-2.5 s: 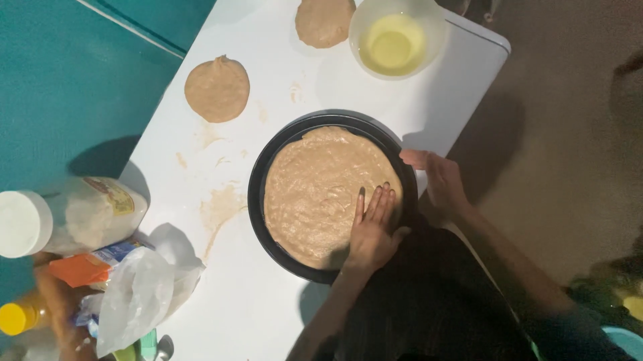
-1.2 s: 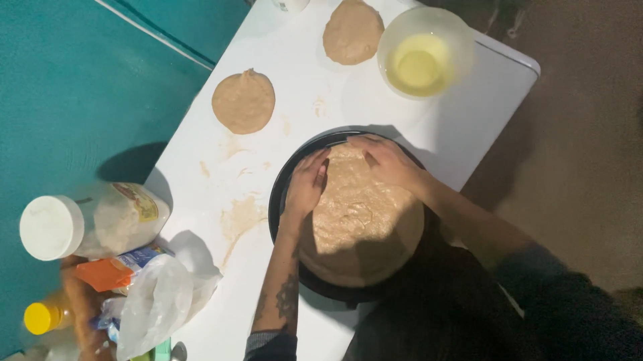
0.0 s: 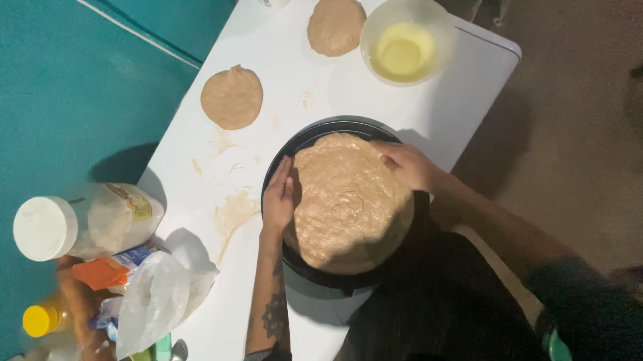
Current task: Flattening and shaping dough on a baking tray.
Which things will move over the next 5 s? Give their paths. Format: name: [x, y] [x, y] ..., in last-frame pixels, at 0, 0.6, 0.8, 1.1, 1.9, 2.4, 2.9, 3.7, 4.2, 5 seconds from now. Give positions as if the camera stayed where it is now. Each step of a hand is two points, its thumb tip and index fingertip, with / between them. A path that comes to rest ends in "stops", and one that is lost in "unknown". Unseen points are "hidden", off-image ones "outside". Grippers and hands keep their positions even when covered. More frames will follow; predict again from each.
left hand: [292, 177]/[292, 161] [313, 197]/[301, 169] [316, 191]/[304, 163] [319, 191]/[311, 161] [319, 204]/[309, 175] [317, 221]/[293, 200] [318, 242]/[290, 212] [319, 260]/[294, 243] [298, 278]/[281, 269] [307, 274]/[291, 265]
right hand: [380, 159]/[370, 141] [365, 213]/[366, 166] [353, 211]/[353, 161] [350, 206]/[341, 158] [367, 216]/[356, 159] [388, 239]/[382, 175] [403, 227]/[407, 204] [396, 257]/[407, 233] [378, 267]/[394, 250] [353, 272]/[365, 259]

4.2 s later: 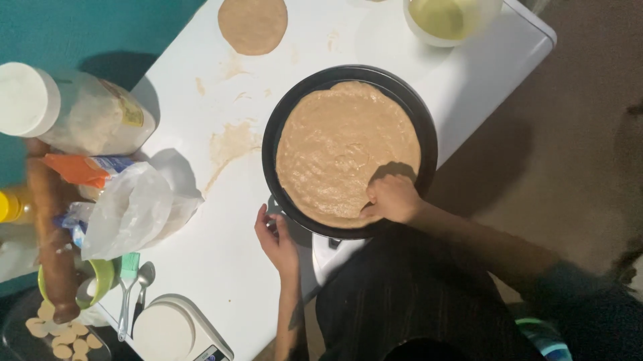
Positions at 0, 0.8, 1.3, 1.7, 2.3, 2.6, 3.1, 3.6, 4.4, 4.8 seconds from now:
round black baking pan: [350, 151] [341, 153] [339, 151] [336, 154] [334, 150] [335, 151] [335, 153] [336, 152] [337, 139] [342, 137]
left hand: [280, 216]/[264, 205] [289, 214]/[275, 204] [288, 214]/[275, 201] [286, 215]/[273, 203] [285, 214]/[277, 203] [285, 215]/[276, 203] [286, 215]/[276, 202] [285, 216]/[276, 204] [280, 186]/[266, 171] [279, 188]/[267, 174]
right hand: [362, 219]/[380, 206] [336, 220]/[350, 210] [325, 218]/[340, 207] [315, 212]/[327, 202] [300, 198]/[308, 189] [289, 193]/[303, 184] [278, 177]/[293, 170] [279, 154]/[295, 147] [294, 136]/[305, 97] [309, 128]/[329, 88]

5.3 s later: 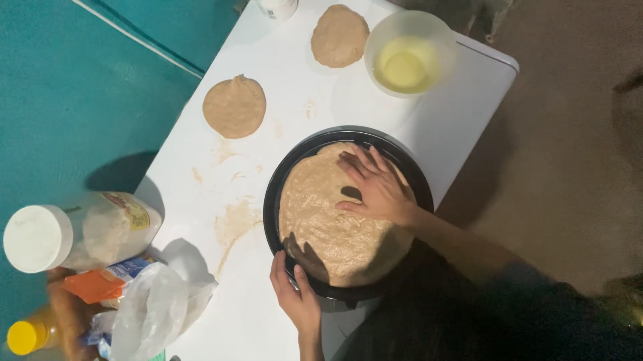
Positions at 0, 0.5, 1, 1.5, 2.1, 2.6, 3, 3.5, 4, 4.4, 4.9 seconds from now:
round black baking pan: [349, 213] [349, 214] [350, 211] [352, 210] [363, 205] [363, 205] [363, 205] [355, 207] [359, 202] [359, 202] [359, 211]
large flattened dough round: [347, 214] [347, 214] [347, 211] [350, 211] [355, 207] [369, 203] [362, 206] [352, 208] [353, 206] [358, 206] [357, 212]
left hand: [296, 265]/[282, 252] [296, 272]/[283, 259] [296, 278]/[282, 264] [301, 276]/[288, 263] [303, 285]/[280, 280] [300, 197]/[297, 181] [282, 225]/[265, 215] [315, 268]/[314, 275] [343, 277]/[315, 253] [344, 275]/[317, 259] [325, 277]/[305, 274]
right hand: [336, 207]/[340, 158] [374, 211]/[370, 157] [395, 233]/[403, 178] [402, 245]/[411, 201] [427, 192]/[426, 176] [358, 147]/[339, 135] [382, 119]/[375, 107] [419, 171]/[421, 165] [370, 244]/[347, 203] [368, 251]/[345, 209] [391, 167]/[391, 136]

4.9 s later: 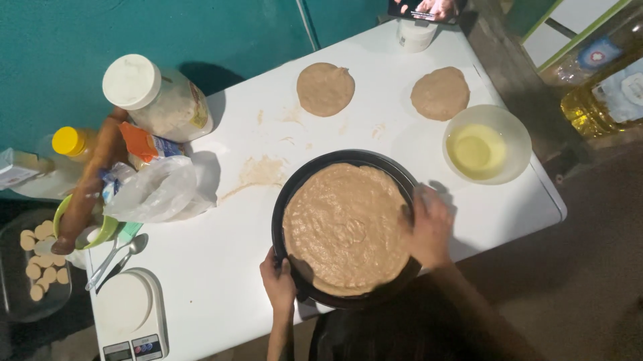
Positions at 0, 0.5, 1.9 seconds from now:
round black baking pan: [350, 229] [303, 257] [295, 277]
large flattened dough round: [347, 229] [301, 257] [288, 278]
left hand: [286, 259]/[272, 246] [239, 302]/[226, 288] [171, 308]/[175, 264]
right hand: [399, 213]/[416, 189] [374, 229]/[375, 219] [414, 335]/[409, 315]

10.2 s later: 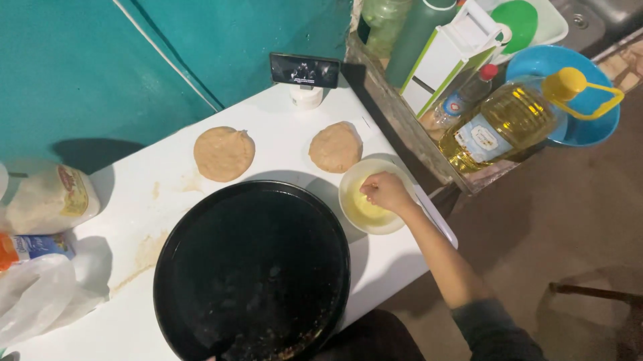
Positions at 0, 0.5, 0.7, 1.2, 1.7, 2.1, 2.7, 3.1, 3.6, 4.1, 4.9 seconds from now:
round black baking tray with stains: hidden hidden hidden [257, 279] [283, 262] [298, 269] [285, 293] [294, 301] [293, 305] [268, 319] [249, 310]
right hand: [362, 193]/[363, 194] [357, 191]/[358, 186] [359, 191]/[358, 187] [366, 181]/[363, 178] [281, 242]/[271, 227] [245, 306]/[244, 250] [278, 301]/[263, 257] outside/[192, 348] outside/[210, 321] outside outside/[223, 345]

